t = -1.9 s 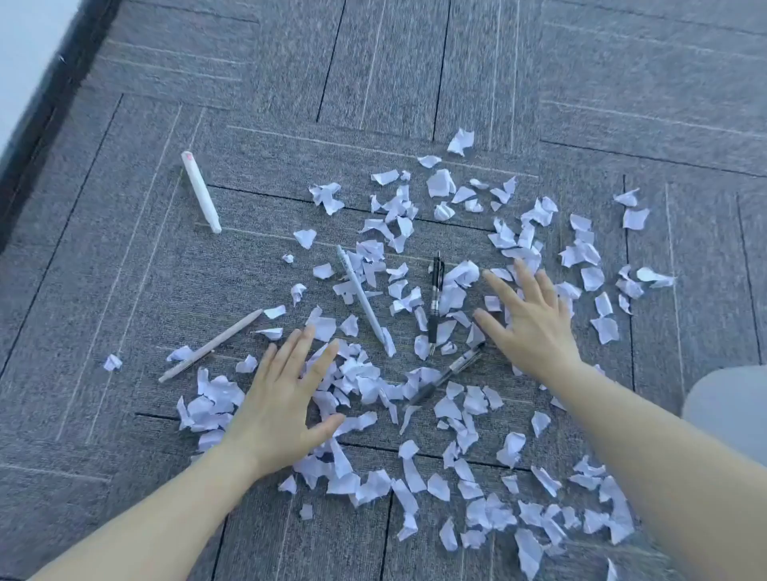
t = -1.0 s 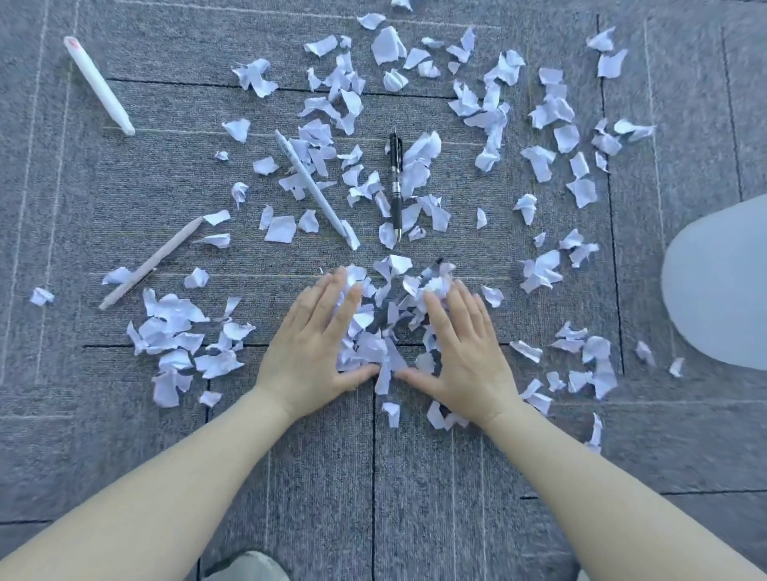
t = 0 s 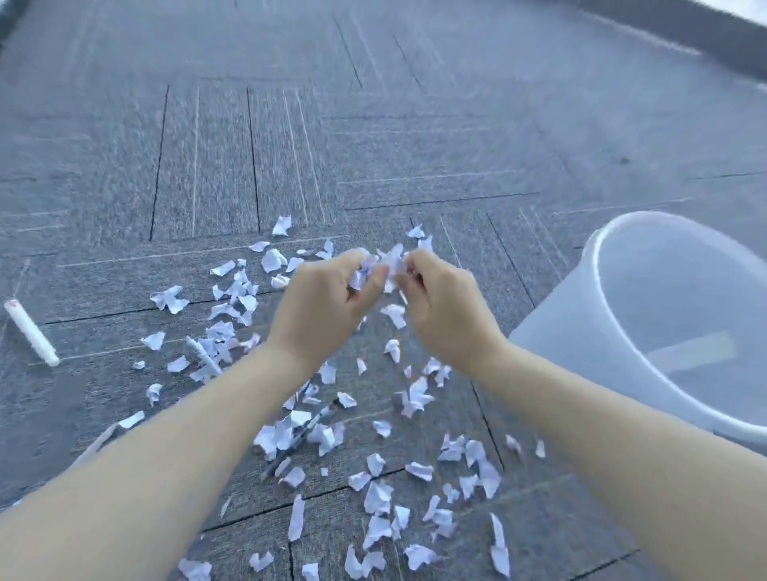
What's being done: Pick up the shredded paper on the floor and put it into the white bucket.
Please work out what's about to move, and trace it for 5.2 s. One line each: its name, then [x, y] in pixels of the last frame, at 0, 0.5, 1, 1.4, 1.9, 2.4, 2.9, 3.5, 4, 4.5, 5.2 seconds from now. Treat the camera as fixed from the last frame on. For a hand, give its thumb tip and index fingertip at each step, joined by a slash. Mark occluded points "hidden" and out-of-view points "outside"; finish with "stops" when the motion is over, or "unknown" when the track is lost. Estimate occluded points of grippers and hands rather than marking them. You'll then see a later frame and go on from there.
bunch of shredded paper: [383, 268] [725, 258] [626, 357] stops
bunch of shredded paper: hidden hidden hidden hidden hidden hidden [402, 380] [372, 400] [397, 461] [387, 496] [381, 450]
left hand: [385, 263]/[353, 295] [752, 257]/[716, 281] [633, 219]/[642, 243] [425, 282]/[431, 302] [310, 358]/[309, 329] [298, 337]/[298, 305] [345, 341]/[334, 306] [346, 381]/[353, 359] [395, 465]/[386, 395] outside/[370, 478] [362, 436]/[372, 434]
right hand: [401, 270]/[409, 285] [738, 279]/[754, 303] [692, 264]/[696, 288] [623, 277]/[636, 304] [358, 348]/[358, 320] [346, 315]/[341, 295] [378, 309]/[375, 287] [384, 410]/[380, 377] [421, 482]/[438, 432] outside/[396, 490] [404, 462]/[397, 452]

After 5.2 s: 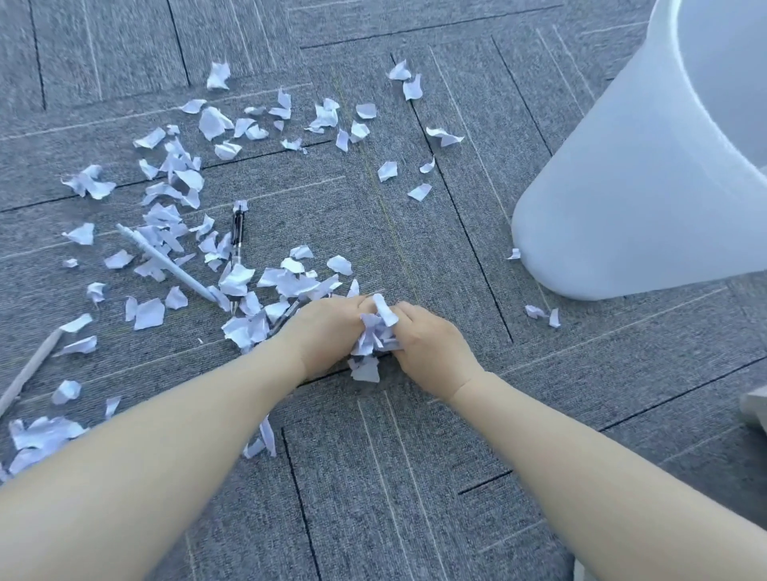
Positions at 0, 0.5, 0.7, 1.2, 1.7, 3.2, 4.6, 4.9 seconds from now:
gray translucent pen: [283, 319] [283, 319] [283, 319] [283, 319] [283, 319] [283, 319] [258, 328] [253, 316]
bunch of shredded paper: [376, 332] outside outside [690, 192] [690, 192] hidden hidden hidden
bunch of shredded paper: [285, 294] [285, 294] [285, 294] [285, 294] [285, 294] [285, 294] [289, 322] [293, 310]
left hand: [351, 318]/[364, 315] outside outside outside [456, 224]/[453, 239] [384, 394]/[393, 341] [270, 339]/[271, 300] [284, 322]/[264, 308]
right hand: [402, 342]/[394, 332] outside outside outside [520, 202]/[513, 213] [474, 401]/[493, 354] [286, 341]/[308, 293] [304, 322]/[322, 312]

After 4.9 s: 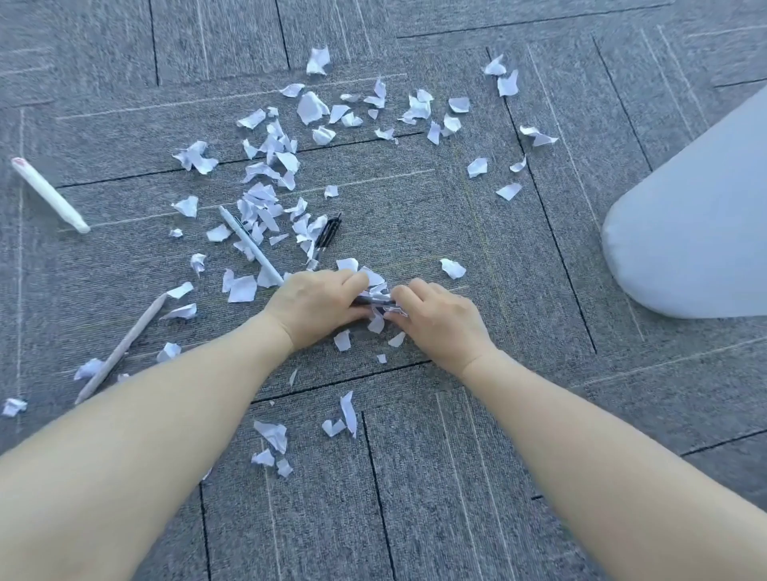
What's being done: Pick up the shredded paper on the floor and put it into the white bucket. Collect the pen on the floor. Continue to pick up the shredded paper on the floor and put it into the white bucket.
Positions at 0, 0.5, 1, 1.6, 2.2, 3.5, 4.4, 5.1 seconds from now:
light blue pen: [252, 246] [252, 246] [252, 246] [252, 246] hidden [219, 235] [83, 267] [70, 278]
black pen: [321, 243] [321, 243] [321, 243] hidden hidden [279, 251] [128, 255] [104, 261]
gray translucent pen: [376, 301] [418, 296] [418, 296] hidden hidden [284, 255] [138, 254] [123, 254]
bunch of shredded paper: [376, 298] [329, 281] [393, 278] outside outside hidden hidden hidden
bunch of shredded paper: [266, 204] [266, 204] [266, 204] [266, 204] [266, 204] [266, 204] [266, 204] [246, 248]
left hand: [370, 309]/[350, 294] [326, 281]/[316, 287] [402, 273]/[389, 252] outside outside [206, 258]/[203, 277] [53, 295]/[46, 302] [203, 229]/[177, 191]
right hand: [389, 311]/[404, 303] [463, 247]/[450, 269] [434, 259]/[442, 260] outside outside [305, 276]/[287, 253] [121, 237]/[147, 251] [252, 179]/[249, 146]

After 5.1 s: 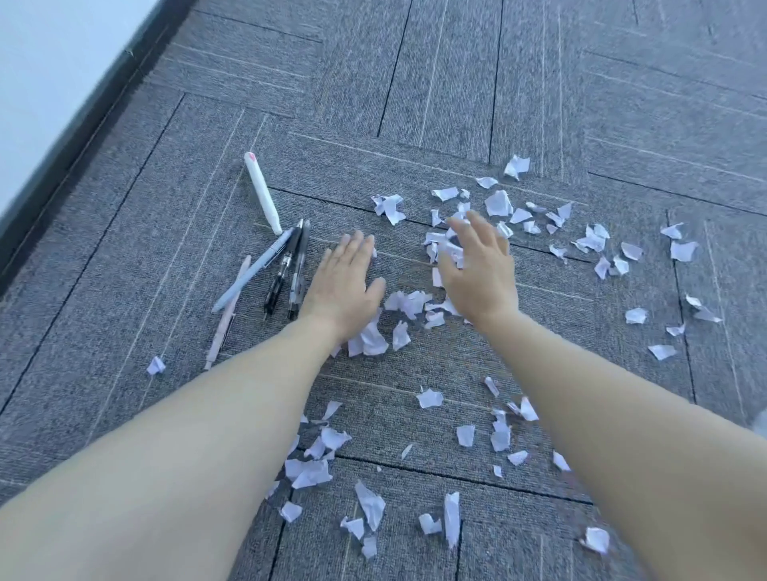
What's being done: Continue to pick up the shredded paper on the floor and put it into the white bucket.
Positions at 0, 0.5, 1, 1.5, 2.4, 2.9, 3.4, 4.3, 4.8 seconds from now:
bunch of shredded paper: [407, 305] [419, 316] [428, 309] [434, 310] [454, 336] [454, 337] [447, 382] [461, 447] outside
left hand: [378, 274]/[370, 231] [416, 227]/[417, 197] [424, 241]/[423, 194] [433, 244]/[423, 193] [451, 297]/[451, 259] [446, 291]/[448, 263] [458, 418]/[434, 328] [436, 430]/[450, 436] outside
right hand: [443, 250]/[448, 220] [454, 287]/[442, 264] [486, 181]/[488, 156] [527, 208]/[536, 184] [595, 239]/[606, 220] [509, 337]/[492, 307] [461, 411]/[481, 344] [490, 459]/[485, 451] outside

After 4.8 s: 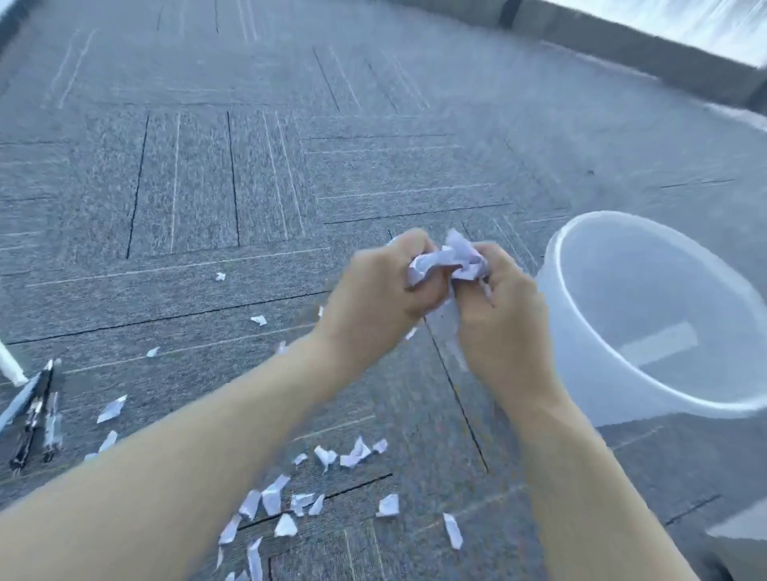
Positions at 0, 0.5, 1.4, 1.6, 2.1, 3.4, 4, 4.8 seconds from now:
bunch of shredded paper: [451, 262] [682, 299] hidden hidden hidden hidden hidden hidden
bunch of shredded paper: [65, 564] [65, 564] [65, 564] [65, 564] [65, 564] [85, 580] outside [173, 539]
left hand: [447, 272]/[427, 283] [680, 303]/[653, 287] [143, 425]/[119, 383] [143, 410]/[119, 364] [177, 389]/[205, 371] [55, 537]/[39, 495] outside outside/[88, 526]
right hand: [455, 267]/[449, 279] [685, 306]/[674, 302] [364, 358]/[362, 325] [328, 332]/[322, 297] [282, 371]/[263, 364] [223, 456]/[215, 420] [207, 445]/[190, 429] [250, 438]/[244, 405]

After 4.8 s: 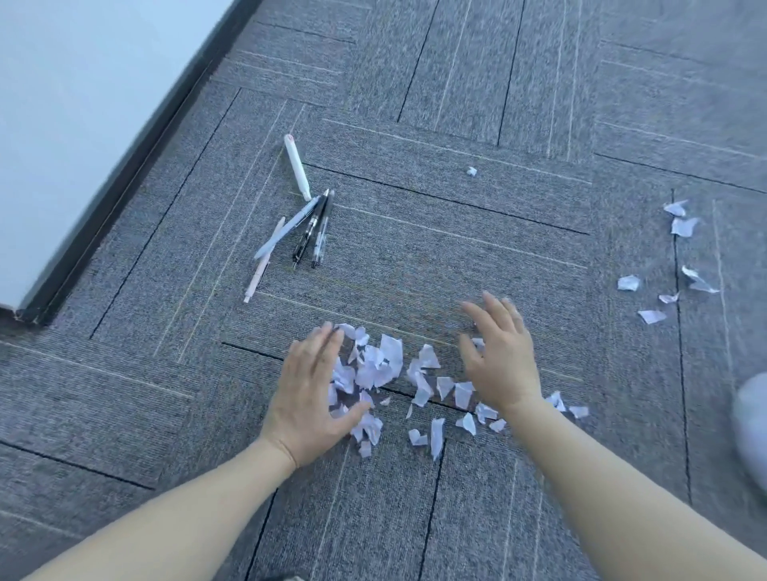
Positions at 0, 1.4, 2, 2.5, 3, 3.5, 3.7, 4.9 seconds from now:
bunch of shredded paper: [366, 374] [381, 408] [381, 408] [381, 408] [381, 408] [409, 393] [425, 394] [443, 422]
left hand: [369, 401]/[338, 331] [539, 280]/[538, 251] [498, 194]/[482, 164] [487, 191]/[483, 171] [518, 376]/[557, 378] [418, 420]/[411, 357] [404, 466]/[375, 386] [451, 439]/[448, 394]
right hand: [465, 334]/[467, 302] [673, 275]/[694, 261] [653, 221]/[667, 194] [609, 272]/[606, 250] [573, 416]/[556, 400] [581, 449]/[577, 406] [602, 483]/[631, 453] [450, 422]/[456, 411]

